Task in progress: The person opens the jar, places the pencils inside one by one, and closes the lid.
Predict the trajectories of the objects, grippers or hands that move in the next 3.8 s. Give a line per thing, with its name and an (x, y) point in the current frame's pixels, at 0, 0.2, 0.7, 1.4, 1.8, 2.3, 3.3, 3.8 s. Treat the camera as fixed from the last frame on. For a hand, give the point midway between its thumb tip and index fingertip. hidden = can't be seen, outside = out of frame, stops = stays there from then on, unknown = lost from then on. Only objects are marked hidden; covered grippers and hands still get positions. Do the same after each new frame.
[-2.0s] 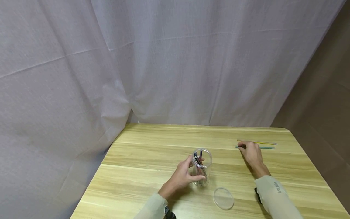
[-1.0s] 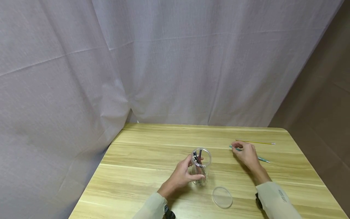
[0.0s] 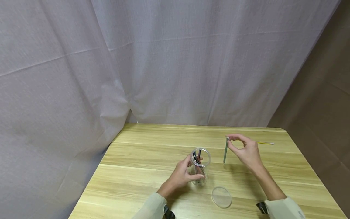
teal pencil: (226, 151) (225, 150) (223, 143) (215, 142) (207, 150) (203, 158) (205, 163) (205, 163)
right hand: (233, 139) (233, 138) (236, 133) (229, 133) (215, 142) (211, 149) (229, 145) (247, 130)

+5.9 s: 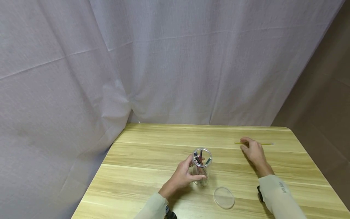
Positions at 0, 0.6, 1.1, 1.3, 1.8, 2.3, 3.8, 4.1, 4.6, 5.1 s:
yellow pencil: (261, 144) (256, 144) (260, 155) (258, 156) (236, 152) (229, 157) (217, 144) (210, 147) (204, 155) (205, 160)
right hand: (246, 142) (241, 145) (239, 148) (236, 148) (232, 145) (232, 142) (234, 134) (223, 139) (214, 147) (212, 153)

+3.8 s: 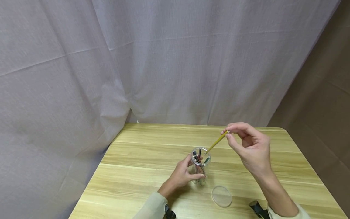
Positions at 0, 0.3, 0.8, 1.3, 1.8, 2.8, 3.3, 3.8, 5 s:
yellow pencil: (216, 142) (209, 146) (203, 154) (203, 160) stops
clear round plastic lid: (221, 196) (221, 196) (221, 196) (221, 196) (221, 196) (221, 196) (221, 196) (222, 196) (233, 166)
right hand: (232, 133) (222, 138) (213, 146) (211, 152) (222, 152) (223, 185) (222, 195) (223, 197) (234, 166)

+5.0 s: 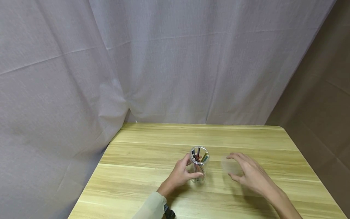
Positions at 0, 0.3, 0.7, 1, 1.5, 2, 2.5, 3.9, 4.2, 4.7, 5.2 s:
clear round plastic lid: (231, 165) (228, 153) (218, 146) (207, 149) (200, 152) stops
right hand: (233, 165) (228, 152) (219, 146) (209, 149) (203, 153) (202, 155) (201, 156) (205, 152) stops

